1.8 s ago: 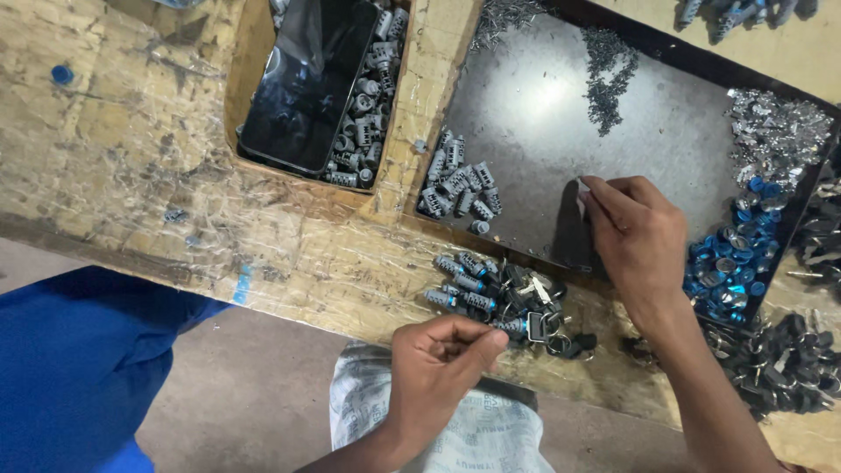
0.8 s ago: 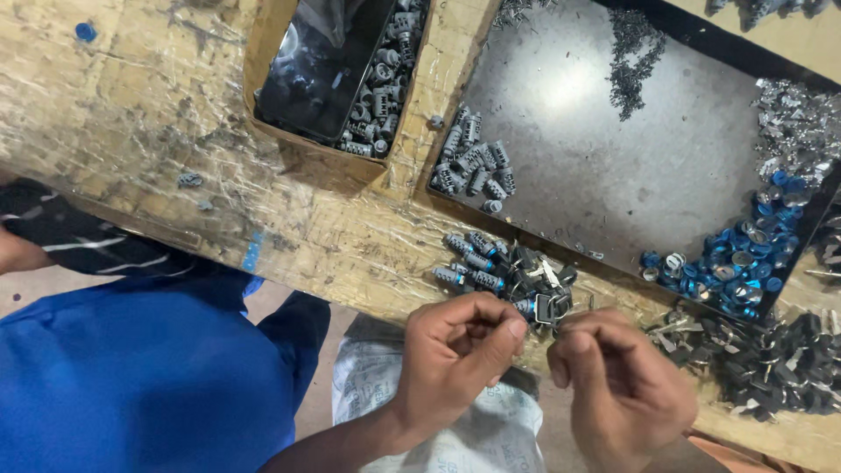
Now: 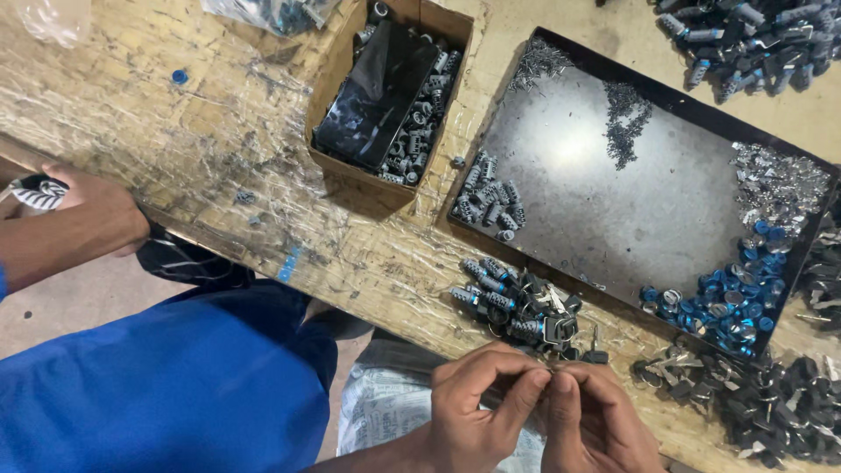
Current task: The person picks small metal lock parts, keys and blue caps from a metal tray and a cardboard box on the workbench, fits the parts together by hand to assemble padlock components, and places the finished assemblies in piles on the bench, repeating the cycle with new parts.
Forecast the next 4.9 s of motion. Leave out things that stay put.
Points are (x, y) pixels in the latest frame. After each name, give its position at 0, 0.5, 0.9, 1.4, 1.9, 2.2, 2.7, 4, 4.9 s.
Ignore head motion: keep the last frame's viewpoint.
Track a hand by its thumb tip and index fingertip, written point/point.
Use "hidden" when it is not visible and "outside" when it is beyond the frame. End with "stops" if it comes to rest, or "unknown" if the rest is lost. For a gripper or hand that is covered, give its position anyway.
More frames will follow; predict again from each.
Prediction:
grey lock cylinder: (506, 235) (506, 235) (506, 235) (506, 235) (506, 235) (506, 235) (506, 235) (552, 352) (558, 385)
small metal lock shutter: (551, 371) (535, 337) (512, 330) (514, 326) (526, 332) (534, 353) (537, 361) (538, 334) (549, 369)
left hand: (542, 373)/(531, 371) (527, 341)/(527, 349) (509, 334)/(512, 342) (512, 333)/(515, 346) (514, 335)/(524, 342) (523, 351)/(535, 353) (523, 364)/(534, 367) (526, 333)/(530, 355) (543, 374)/(534, 389)
right hand: (565, 382)/(565, 372) (595, 271)/(587, 275) (570, 103)/(540, 87) (565, 94)/(530, 84) (519, 358)/(541, 348) (531, 368)/(544, 365) (544, 374)/(549, 357) (562, 366)/(571, 341) (570, 387)/(567, 367)

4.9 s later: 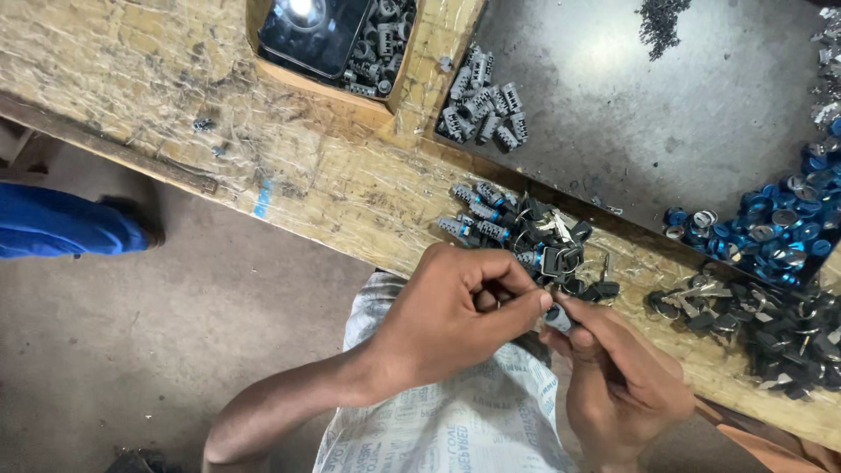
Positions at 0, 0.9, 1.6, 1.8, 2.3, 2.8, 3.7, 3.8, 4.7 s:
grey lock cylinder: (557, 317) (501, 288) (514, 290) (533, 296) hidden hidden hidden hidden hidden
blue cap: hidden hidden (690, 165) (710, 176) (533, 393) (561, 370) (556, 335) (542, 333) (547, 303)
black-headed keys on a ring: hidden hidden hidden hidden hidden hidden (595, 365) (577, 365) (559, 303)
left hand: (541, 304)/(531, 320) (489, 284)/(493, 273) (507, 289)/(508, 278) (530, 295)/(530, 287) (526, 390)/(514, 375) (580, 372)/(587, 362) (555, 343)/(557, 330) (545, 343)/(548, 326) (522, 316)/(545, 297)
right hand: (575, 317)/(572, 296) (675, 230)/(698, 231) (696, 182)/(710, 175) (707, 187)/(711, 186) (528, 403)/(550, 382) (544, 376)/(566, 366) (606, 354)/(603, 338) (595, 361)/(599, 347) (562, 310)/(569, 296)

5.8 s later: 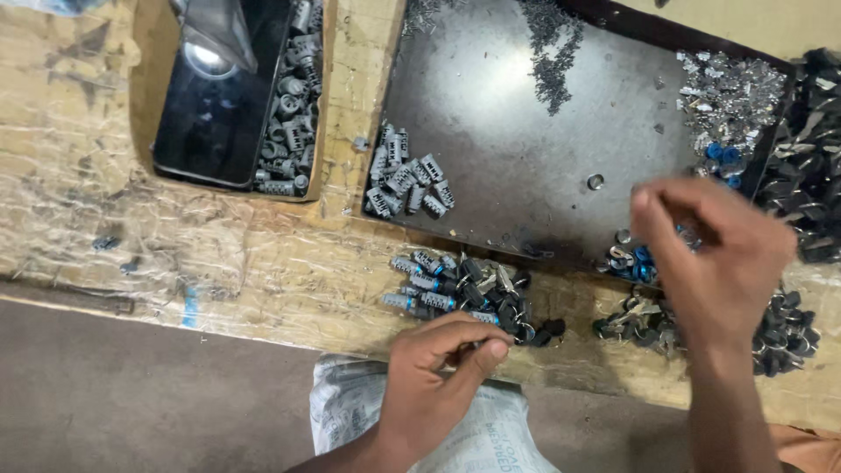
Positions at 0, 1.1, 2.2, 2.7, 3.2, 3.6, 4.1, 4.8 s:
small metal lock shutter: hidden (446, 328) (486, 347) (471, 339) (465, 328) (488, 338) (499, 365) (476, 346)
left hand: (503, 345)/(506, 336) (438, 333)/(448, 334) (480, 362)/(470, 356) (468, 345)/(470, 352) (459, 332)/(464, 343) (472, 343)/(487, 348) (480, 370)/(497, 366) (463, 349)/(469, 343)
right hand: (647, 201)/(644, 196) (527, 167)/(528, 163) (504, 344)/(503, 332) (482, 59)/(478, 59) (465, 44)/(475, 46) (499, 342)/(518, 343) (499, 374)/(521, 372) (492, 354)/(489, 339)

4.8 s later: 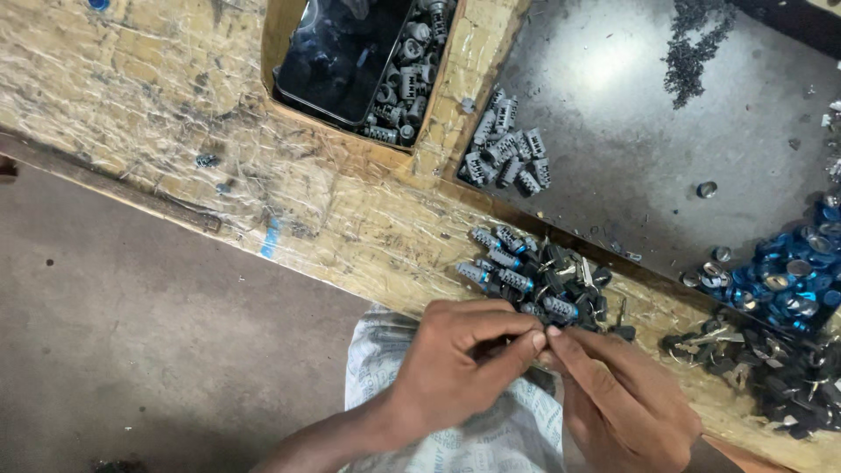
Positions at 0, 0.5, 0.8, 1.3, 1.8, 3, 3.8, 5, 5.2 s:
grey lock cylinder: (528, 183) (585, 174) (567, 321) (581, 368) (587, 387) (553, 363) (518, 328) hidden hidden
blue cap: (707, 189) (707, 189) (707, 189) (707, 189) (707, 189) (707, 189) (688, 182) (571, 429) (521, 382)
small metal lock shutter: (545, 336) (507, 302) (542, 313) (571, 358) (577, 371) hidden hidden hidden hidden
left hand: (536, 336)/(541, 332) (499, 302)/(505, 317) (527, 316)/(536, 333) (563, 361)/(563, 368) (566, 372)/(566, 378) (549, 349)/(549, 338) (508, 323)/(508, 316) (575, 426)/(576, 420) (523, 381)/(515, 359)
right hand: (556, 348)/(559, 332) (586, 184)/(598, 161) (568, 328)/(575, 306) (569, 371)/(591, 348) (576, 390)/(601, 363) (518, 398)/(564, 366) (706, 207)/(714, 181) (554, 429)/(576, 431) (659, 371)/(684, 358)

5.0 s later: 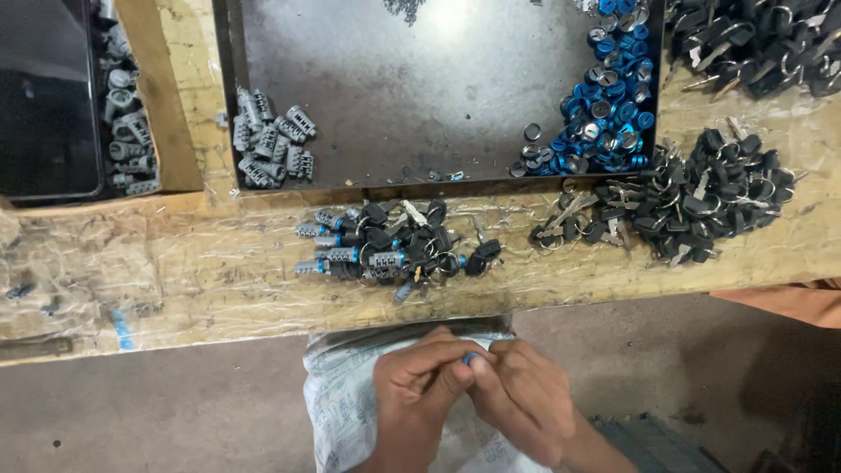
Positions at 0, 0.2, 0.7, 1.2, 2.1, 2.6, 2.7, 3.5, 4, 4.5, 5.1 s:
blue cap: (470, 359) (393, 340) (427, 310) (427, 346) hidden hidden hidden (354, 263) stops
black-headed keys on a ring: hidden hidden (583, 291) (460, 349) (404, 264) hidden hidden hidden hidden hidden hidden
small metal lock shutter: hidden hidden hidden hidden hidden hidden hidden (417, 281) (438, 283) (439, 289) (452, 286)
left hand: (477, 353)/(486, 347) (399, 338)/(395, 321) (429, 318)/(438, 306) (426, 352)/(438, 340) (411, 303)/(410, 257) (420, 283)/(425, 283) (444, 285)/(457, 285) (405, 283)/(401, 294) (432, 288)/(429, 298) (435, 296)/(429, 305) (417, 284)/(427, 290)
right hand: (472, 365)/(479, 357) (550, 262)/(553, 240) (594, 283)/(569, 283) (481, 345)/(479, 328) (572, 52)/(579, 38) (597, 21)/(604, 23) (551, 207)/(551, 199) (467, 44)/(446, 25) (482, 54)/(451, 34) (496, 71)/(463, 54) (479, 286)/(478, 289)

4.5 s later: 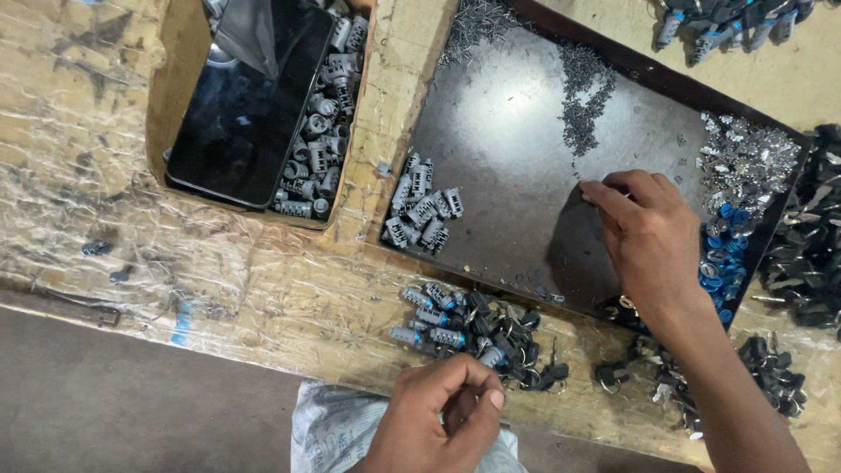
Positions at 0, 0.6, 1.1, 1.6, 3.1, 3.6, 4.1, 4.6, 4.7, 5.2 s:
small metal lock shutter: (501, 393) (529, 406) (529, 415) (515, 396) (427, 353) (429, 354) (439, 355) (480, 368) (489, 373) (490, 402)
left hand: (496, 399)/(486, 404) (512, 401)/(514, 407) (515, 426)/(514, 427) (510, 417)/(498, 413) (423, 358)/(426, 363) (424, 355)/(428, 360) (433, 358)/(433, 367) (463, 369)/(475, 367) (473, 375)/(487, 377) (476, 405)/(488, 415)
right hand: (607, 215)/(588, 190) (546, 411)/(541, 411) (547, 408)/(528, 398) (525, 393)/(520, 381) (490, 90)/(489, 80) (493, 106)/(491, 98) (494, 102)/(484, 96) (481, 389)/(497, 370) (492, 381)/(509, 376) (491, 416)/(513, 413)

